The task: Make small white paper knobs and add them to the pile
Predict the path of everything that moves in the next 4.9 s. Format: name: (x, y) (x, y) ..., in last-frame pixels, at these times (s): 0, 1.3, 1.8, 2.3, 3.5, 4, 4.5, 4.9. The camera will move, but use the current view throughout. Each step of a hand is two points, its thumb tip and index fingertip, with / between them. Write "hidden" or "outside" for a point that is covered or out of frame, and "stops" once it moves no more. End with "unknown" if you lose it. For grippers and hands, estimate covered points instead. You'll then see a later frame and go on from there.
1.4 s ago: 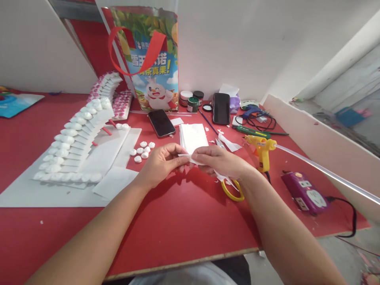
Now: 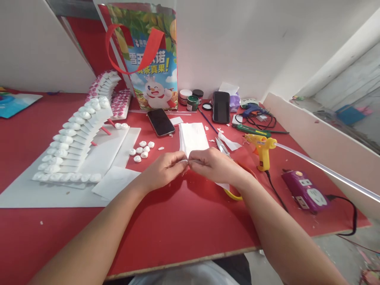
white tissue paper piece: (221, 184) (184, 161) (213, 185) (201, 184) (201, 179) (201, 178) (201, 173) (198, 173)
left hand: (188, 162)/(183, 171) (184, 158)/(177, 168) (185, 160)/(179, 168) (179, 156)/(179, 162) (179, 156)/(191, 146) (187, 153)/(195, 151) (185, 150)/(190, 151) (183, 149)/(187, 149)
right hand: (193, 164)/(200, 169) (189, 163)/(197, 170) (193, 160)/(203, 164) (190, 153)/(198, 162) (190, 152)/(199, 161) (190, 151)/(192, 160) (189, 143)/(193, 157) (187, 145)/(183, 152)

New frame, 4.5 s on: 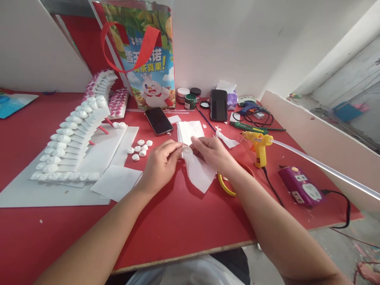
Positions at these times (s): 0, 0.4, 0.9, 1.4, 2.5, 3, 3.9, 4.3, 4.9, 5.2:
white tissue paper piece: (198, 170) (195, 170) (201, 167) (198, 174) (197, 170) (184, 146) (198, 161) (200, 164) (195, 160) (196, 160)
left hand: (182, 148)/(188, 149) (180, 147)/(185, 147) (181, 146)/(186, 147) (181, 149)/(187, 147) (180, 146)/(186, 146) (182, 146)/(186, 146) (181, 145)/(185, 143) (184, 146)/(186, 145) (182, 145)/(183, 143) (181, 145)/(183, 143)
right hand: (187, 140)/(191, 154) (184, 143)/(181, 150) (184, 146)/(190, 151) (186, 150)/(189, 154) (191, 139)/(182, 152) (182, 146)/(188, 155) (188, 136)/(185, 153) (185, 142)/(183, 151) (179, 147)/(184, 152) (181, 146)/(187, 151)

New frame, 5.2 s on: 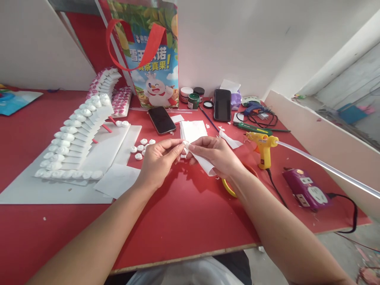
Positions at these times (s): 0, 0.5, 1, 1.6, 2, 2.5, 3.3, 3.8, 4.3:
white tissue paper piece: (201, 160) (200, 164) (199, 164) (199, 159) (194, 155) (195, 160) (199, 155) (203, 157) (199, 156)
left hand: (186, 145)/(187, 143) (186, 147)/(196, 139) (189, 148)/(196, 142) (185, 144)/(192, 144) (187, 143)/(190, 143) (186, 146)/(193, 140) (185, 144)/(190, 142) (186, 146)/(193, 144) (185, 143)/(189, 141)
right hand: (186, 146)/(192, 151) (190, 143)/(192, 151) (189, 147)/(189, 152) (187, 142)/(187, 151) (186, 146)/(192, 154) (188, 143)/(192, 156) (204, 124)/(191, 149) (194, 136)/(189, 145) (185, 142)/(183, 147)

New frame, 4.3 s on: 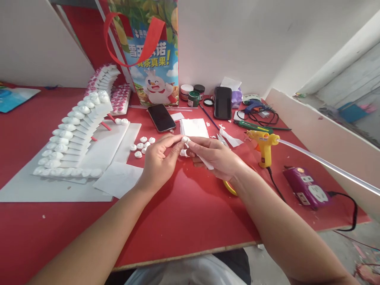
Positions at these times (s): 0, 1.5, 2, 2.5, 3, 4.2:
white tissue paper piece: (199, 154) (187, 141) (192, 142) (196, 148) (189, 143) (189, 137)
left hand: (186, 142)/(189, 139) (190, 143)/(192, 138) (192, 145)/(199, 139) (185, 140)/(188, 138) (187, 141)/(187, 139) (185, 144)/(194, 134)
right hand: (185, 140)/(184, 145) (187, 145)/(194, 151) (192, 145)/(196, 151) (193, 132)/(194, 140) (193, 146)/(191, 153) (188, 140)/(187, 148)

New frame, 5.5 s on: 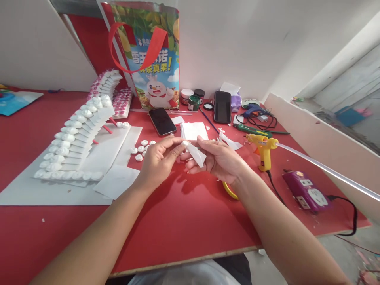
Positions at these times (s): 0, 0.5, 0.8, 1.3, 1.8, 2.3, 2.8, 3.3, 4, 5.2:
white tissue paper piece: (195, 153) (190, 149) (187, 145) (186, 145) (189, 145) (190, 146) (190, 145) (193, 148) (188, 141) (187, 145)
left hand: (187, 143)/(188, 144) (187, 144)/(189, 142) (190, 147)/(191, 143) (187, 146)/(188, 142) (188, 145)/(189, 142) (190, 149)/(193, 144) (190, 148)/(197, 142) (188, 144)/(190, 141) (189, 145)/(193, 139) (189, 145)/(191, 142)
right hand: (195, 135)/(186, 146) (186, 146)/(187, 150) (189, 148)/(190, 156) (188, 148)/(189, 149) (188, 147)/(192, 157) (192, 148)/(191, 157) (192, 148)/(189, 155) (192, 139)/(190, 155) (189, 145)/(189, 153) (190, 147)/(192, 153)

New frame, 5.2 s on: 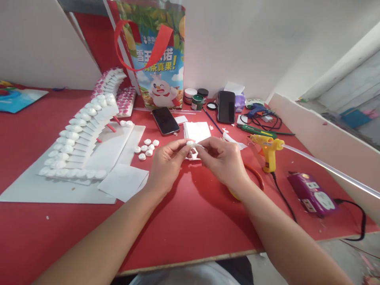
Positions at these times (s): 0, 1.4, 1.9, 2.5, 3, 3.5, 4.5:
white tissue paper piece: (192, 145) (195, 152) (194, 146) (180, 148) (194, 148) stops
left hand: (194, 144)/(195, 141) (198, 154)/(202, 148) (196, 147)/(195, 145) (185, 152)/(184, 152) (197, 150)/(194, 147) (195, 149)/(197, 145) (196, 153)/(200, 150)

